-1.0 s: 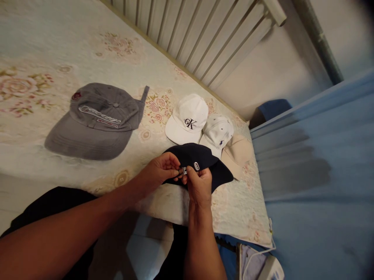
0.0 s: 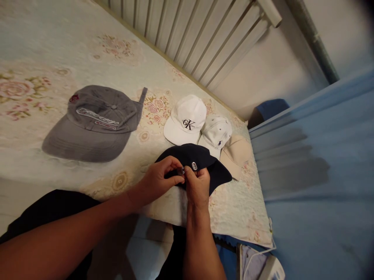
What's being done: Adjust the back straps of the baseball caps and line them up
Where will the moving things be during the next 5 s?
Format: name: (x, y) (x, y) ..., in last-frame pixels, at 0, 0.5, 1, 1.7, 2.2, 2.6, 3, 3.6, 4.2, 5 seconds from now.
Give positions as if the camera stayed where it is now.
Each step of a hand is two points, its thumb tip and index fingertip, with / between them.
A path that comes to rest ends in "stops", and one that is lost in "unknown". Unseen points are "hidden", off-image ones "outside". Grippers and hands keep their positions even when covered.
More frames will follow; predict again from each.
navy baseball cap: (193, 163) (192, 161) (192, 161) (191, 161) (187, 164) (183, 165) (185, 163) (189, 162) stops
left hand: (183, 178)/(181, 170) (177, 171)/(178, 168) (177, 172)/(179, 170) (178, 173)/(180, 169) (159, 161)/(165, 165) (158, 159)/(161, 160) (184, 177)/(183, 167) (181, 171)/(181, 170) (169, 161)/(174, 162) (163, 170)/(168, 154)
right hand: (185, 165)/(188, 167) (184, 171)/(185, 173) (185, 171)/(181, 172) (184, 170)/(185, 170) (196, 168)/(197, 170) (197, 169)/(198, 170) (191, 168)/(192, 171) (199, 164)/(198, 166) (191, 166)/(198, 158) (194, 164)/(201, 159)

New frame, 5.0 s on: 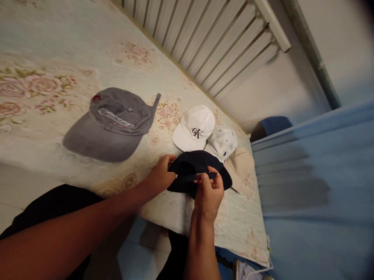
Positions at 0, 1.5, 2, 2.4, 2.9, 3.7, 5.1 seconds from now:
navy baseball cap: (198, 170) (209, 172) (205, 171) (207, 173) (207, 173) (205, 173) (203, 173)
left hand: (172, 175)/(177, 159) (202, 178)/(202, 174) (201, 177)/(200, 181) (205, 179)/(199, 181) (203, 177)/(196, 176) (200, 175)/(196, 175) (198, 180)/(194, 174)
right hand: (204, 173)/(209, 168) (212, 178)/(215, 175) (207, 179)/(208, 168) (209, 182)/(210, 170) (208, 183)/(209, 171) (206, 180)/(207, 170) (200, 179)/(202, 172)

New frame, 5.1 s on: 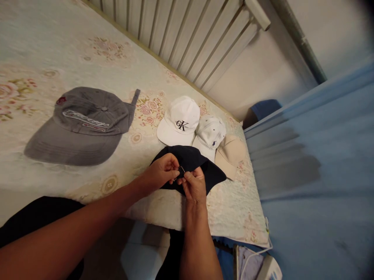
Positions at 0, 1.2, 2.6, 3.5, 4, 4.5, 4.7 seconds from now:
navy baseball cap: (186, 166) (184, 164) (208, 218) (211, 245) (207, 253) (215, 250) (213, 245)
left hand: (181, 174)/(177, 168) (174, 169)/(174, 169) (201, 240)/(205, 201) (152, 227)/(181, 189) (141, 226)/(172, 182) (132, 223)/(168, 176) (118, 213)/(165, 168)
right hand: (184, 172)/(186, 165) (180, 167)/(182, 168) (267, 223)/(266, 208) (262, 250)/(267, 251) (275, 260)/(280, 257) (287, 262)/(303, 260) (289, 263)/(301, 257)

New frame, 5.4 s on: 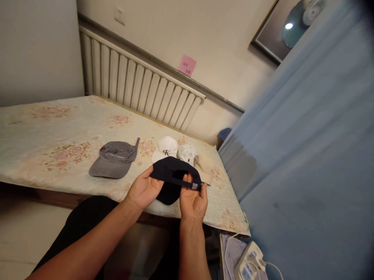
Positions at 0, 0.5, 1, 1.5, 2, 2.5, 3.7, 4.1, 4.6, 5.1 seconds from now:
navy baseball cap: (175, 176) (166, 182) (161, 181) (166, 177) (166, 180) (167, 182) (171, 181) (169, 183) (171, 183) (169, 185)
left hand: (152, 166)/(162, 160) (163, 175)/(170, 168) (160, 175)/(168, 168) (153, 173)/(159, 164) (154, 176)/(160, 167) (156, 178)/(163, 171) (156, 177)/(165, 168) (162, 179)/(170, 170) (138, 169)/(160, 168) (130, 170)/(159, 165)
right hand: (204, 181)/(200, 176) (184, 181)/(178, 178) (184, 184)/(182, 176) (192, 186)/(192, 178) (186, 186)/(189, 177) (187, 187)/(190, 179) (190, 187)/(186, 180) (187, 187)/(184, 181) (194, 188)/(190, 181) (189, 188)/(185, 182)

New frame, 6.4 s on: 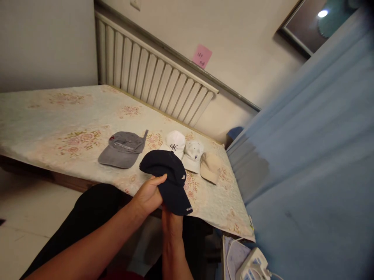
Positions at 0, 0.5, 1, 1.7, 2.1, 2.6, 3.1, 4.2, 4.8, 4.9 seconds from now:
navy baseball cap: (168, 174) (168, 176) (170, 175) (175, 172) (180, 173) (180, 172) (173, 174) (206, 181) (202, 181) (202, 180)
left hand: (168, 175)/(172, 168) (171, 176)/(176, 174) (159, 167)/(170, 165) (148, 162)/(157, 155) (150, 164)/(154, 161) (174, 180)/(167, 185) (161, 175)/(166, 169) (199, 170)/(200, 168) (194, 172)/(193, 168) (193, 173)/(192, 169)
right hand: (168, 186)/(176, 184) (178, 194)/(177, 184) (183, 193)/(179, 187) (193, 194)/(193, 190) (201, 197)/(203, 193) (198, 194)/(196, 189) (208, 200)/(198, 189) (209, 202)/(211, 198) (203, 199)/(204, 197) (202, 200)/(202, 198)

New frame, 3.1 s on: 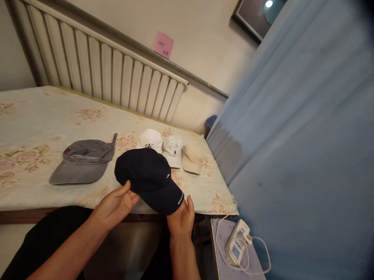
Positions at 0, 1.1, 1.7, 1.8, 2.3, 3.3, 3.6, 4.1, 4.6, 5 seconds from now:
navy baseball cap: (148, 177) (188, 175) stops
left hand: (132, 181)/(137, 174) (178, 166)/(180, 164) (174, 169)/(173, 165) (173, 170)/(172, 167) (163, 181)/(161, 179) (110, 189)/(112, 185) (82, 187)/(81, 187) (81, 182)/(77, 180) (81, 180)/(79, 175) (81, 179)/(80, 173)
right hand: (188, 195)/(177, 186) (192, 195)/(194, 190) (187, 193)/(188, 191) (187, 194)/(186, 192) (185, 202)/(185, 202) (173, 208)/(172, 206) (169, 209)/(168, 207) (166, 209)/(165, 208) stops

